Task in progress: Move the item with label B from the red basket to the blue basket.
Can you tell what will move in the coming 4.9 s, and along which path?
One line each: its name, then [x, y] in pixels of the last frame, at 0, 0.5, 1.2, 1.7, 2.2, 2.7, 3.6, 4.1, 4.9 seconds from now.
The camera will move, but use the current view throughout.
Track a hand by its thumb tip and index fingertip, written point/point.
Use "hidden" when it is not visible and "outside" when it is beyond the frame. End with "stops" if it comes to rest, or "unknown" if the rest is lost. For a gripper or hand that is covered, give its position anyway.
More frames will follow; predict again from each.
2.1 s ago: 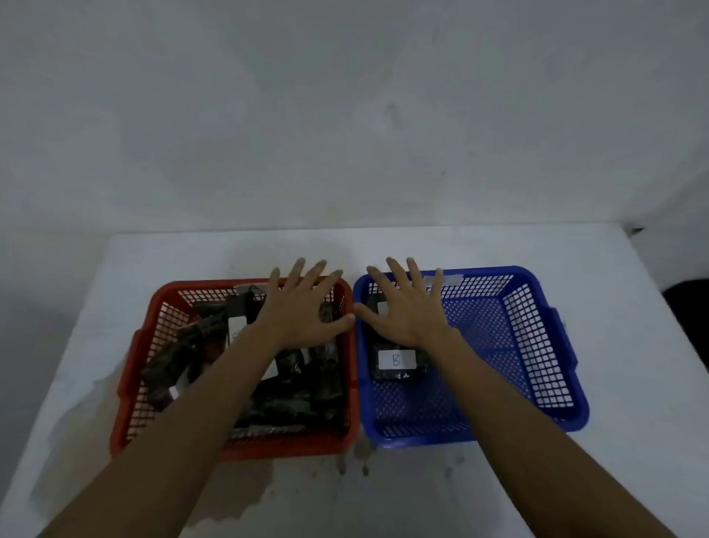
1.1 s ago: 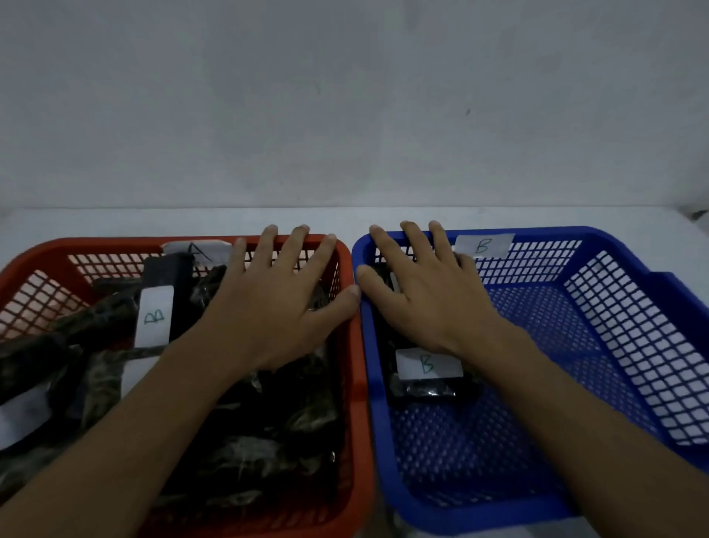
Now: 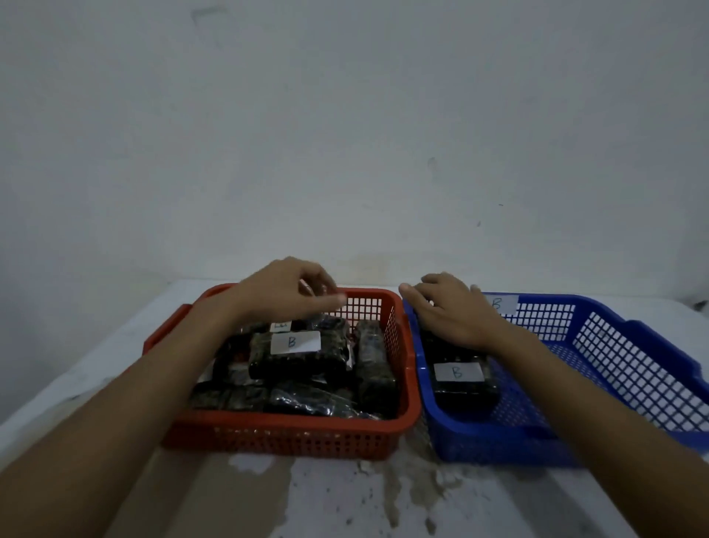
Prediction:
large plastic-wrapped dark block labeled B: [297, 351] [307, 348] [445, 327] [507, 363] [487, 396] [482, 401] stops
long black box labeled B: [281, 326] [281, 326] [281, 326] [281, 326] [281, 326] [281, 326] [281, 326] [287, 319] [447, 311]
left hand: [348, 298]/[338, 291] [315, 365]/[318, 318] [456, 352]/[441, 293] [433, 349]/[424, 312] [425, 339]/[428, 333] [429, 344]/[430, 334] [394, 319]/[403, 310] [302, 347]/[261, 318] [442, 320]/[396, 240]
right hand: [404, 282]/[414, 317] [441, 363]/[448, 373] [451, 354]/[463, 294] [527, 398]/[520, 349] [512, 405]/[503, 381] [512, 409]/[502, 389] [407, 323]/[412, 317] [395, 352]/[393, 323] [477, 305]/[468, 307]

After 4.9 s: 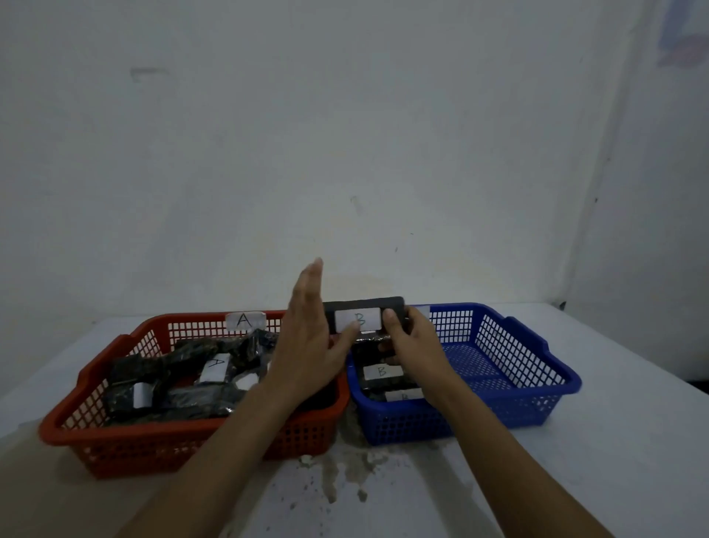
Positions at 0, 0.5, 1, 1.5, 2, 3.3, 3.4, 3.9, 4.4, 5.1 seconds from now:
long black box labeled B: [366, 316] [485, 347] [485, 380] [483, 390] hidden hidden hidden hidden hidden hidden
small dark box labeled B: [314, 388] [314, 388] [314, 388] [314, 388] [314, 388] [314, 388] [314, 388] [303, 350] [311, 342] [368, 329]
left hand: [360, 322]/[319, 260] [376, 364]/[379, 357] [375, 364]/[374, 363] [375, 364]/[372, 361] [376, 365]/[373, 363] [279, 379]/[273, 357] [280, 379]/[273, 358] [277, 378]/[271, 356] [279, 361]/[273, 346] [367, 333]/[357, 310]
right hand: [387, 309]/[381, 312] [507, 321]/[507, 321] [492, 362]/[498, 358] [490, 382]/[500, 378] [471, 366]/[487, 392] [308, 396]/[308, 373] [306, 402]/[309, 365] [308, 336]/[311, 338] [323, 319]/[314, 334] [372, 359]/[374, 297]

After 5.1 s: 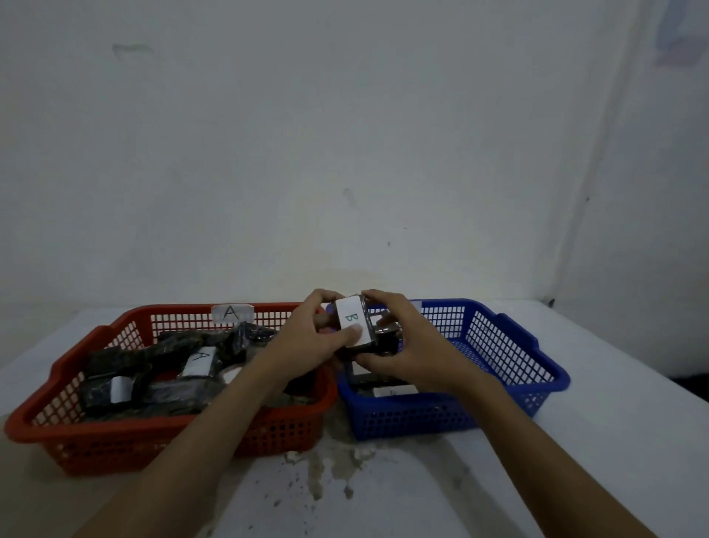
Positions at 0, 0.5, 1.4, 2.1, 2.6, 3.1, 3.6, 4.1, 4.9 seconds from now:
small dark box labeled B: [357, 323] [423, 338] [419, 369] stops
small dark box labeled B: [114, 362] [114, 362] [114, 362] [114, 362] [114, 362] [152, 357] [192, 353] [269, 328] [456, 334]
left hand: [356, 327]/[347, 303] [384, 362]/[379, 348] [380, 360]/[374, 364] [381, 360]/[377, 362] [264, 372]/[264, 366] [185, 342]/[169, 340] [179, 339]/[180, 332] [252, 313]/[256, 321] [376, 357]/[366, 379]
right hand: [361, 354]/[364, 290] [416, 353]/[427, 317] [424, 361]/[428, 357] [431, 351]/[422, 343] [294, 330]/[284, 333] [274, 368]/[281, 371] [275, 363]/[281, 367] [256, 364]/[278, 302] [437, 353]/[454, 315]

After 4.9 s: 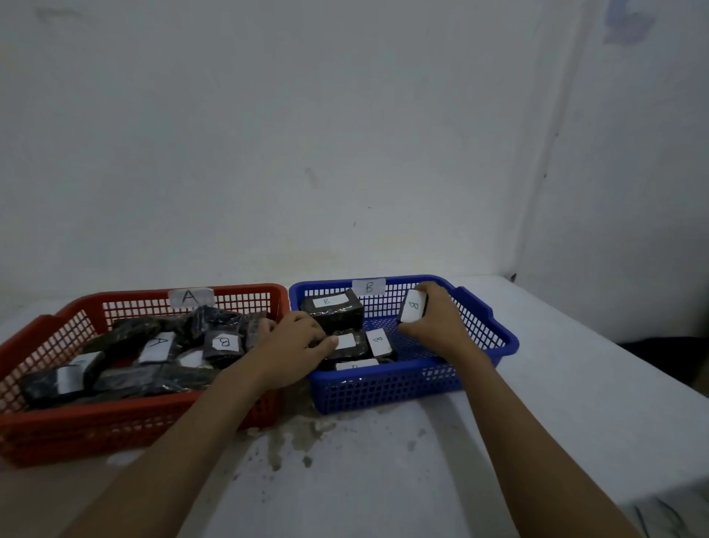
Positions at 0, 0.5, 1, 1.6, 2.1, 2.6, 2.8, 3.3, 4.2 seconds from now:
small dark box labeled B: [414, 307] [402, 336] stops
small wrapped dark packet labeled B: [58, 382] [58, 382] [58, 382] [58, 382] [67, 377] [76, 373] [77, 375] [129, 327] [323, 260]
left hand: [335, 332]/[327, 354] [333, 332]/[327, 350] [333, 333]/[328, 349] [309, 315]/[319, 324] [98, 357]/[97, 346] [65, 387]/[97, 360] [68, 372]/[100, 349] [150, 333]/[144, 305] [317, 269]/[311, 248]
right hand: [397, 327]/[413, 289] [415, 345]/[399, 310] [413, 343]/[394, 337] [323, 314]/[310, 318] [249, 338]/[262, 313] [244, 363]/[237, 360] [240, 363]/[235, 360] [238, 360]/[243, 326] [317, 282]/[331, 249]

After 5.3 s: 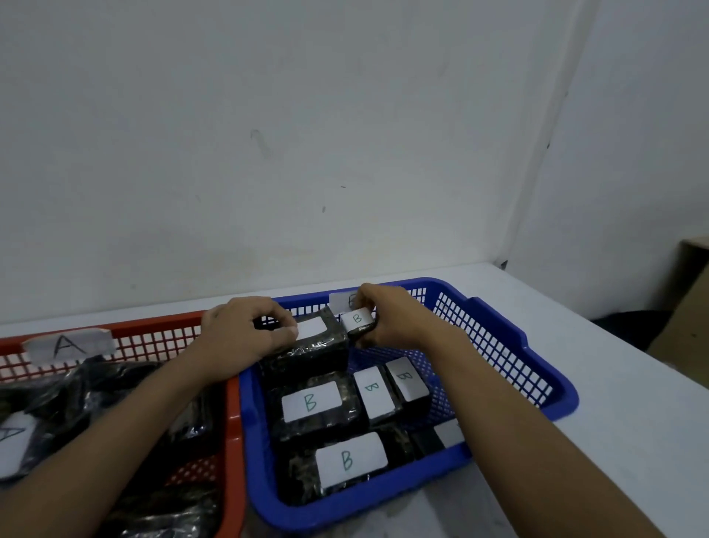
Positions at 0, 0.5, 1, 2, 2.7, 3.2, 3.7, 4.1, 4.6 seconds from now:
small wrapped dark packet labeled B: [357, 322] [356, 334] [352, 328] [357, 340] stops
flat shiny black packet labeled B: [57, 479] [57, 479] [57, 479] [57, 479] [62, 474] [66, 470] [69, 406] [79, 373] [123, 307]
left hand: [299, 327]/[297, 327] [300, 326]/[300, 327] [294, 321]/[299, 327] [194, 264]/[210, 249] [133, 441]/[126, 408] [86, 478]/[64, 459] [42, 373]/[80, 360] [30, 353]/[54, 345] [77, 309]/[90, 303]
right hand: [357, 347]/[357, 314] [357, 352]/[357, 327] [369, 343]/[354, 314] [271, 287]/[256, 285] [174, 374]/[153, 376] [170, 375]/[154, 378] [171, 376]/[154, 380] [131, 401]/[141, 377] [155, 315]/[160, 312]

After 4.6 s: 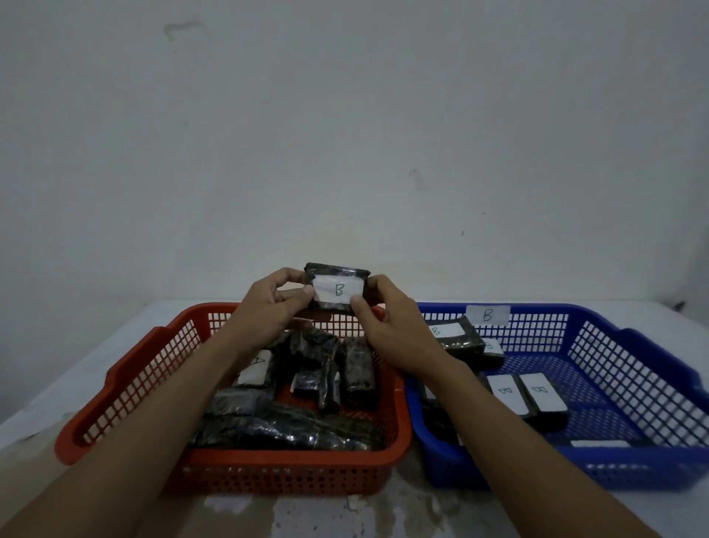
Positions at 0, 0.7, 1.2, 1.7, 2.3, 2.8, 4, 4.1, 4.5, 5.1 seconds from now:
flat shiny black packet labeled B: [337, 288] [535, 311] [530, 351] [523, 357] [534, 344] [539, 343] [524, 362] stops
left hand: [312, 287]/[315, 285] [487, 343]/[480, 333] [477, 342]/[469, 346] [474, 339]/[468, 343] [473, 340]/[468, 344] [473, 339]/[467, 342] [472, 336]/[468, 340] [472, 337]/[469, 341] [471, 337]/[469, 343] [351, 357]/[347, 338]
right hand: [354, 296]/[354, 296] [540, 292]/[550, 284] [534, 332]/[543, 331] [535, 346]/[538, 339] [541, 329]/[538, 323] [544, 331]/[547, 325] [531, 375]/[549, 387] [533, 375]/[549, 383] [532, 354]/[557, 371] [396, 371]/[393, 344]

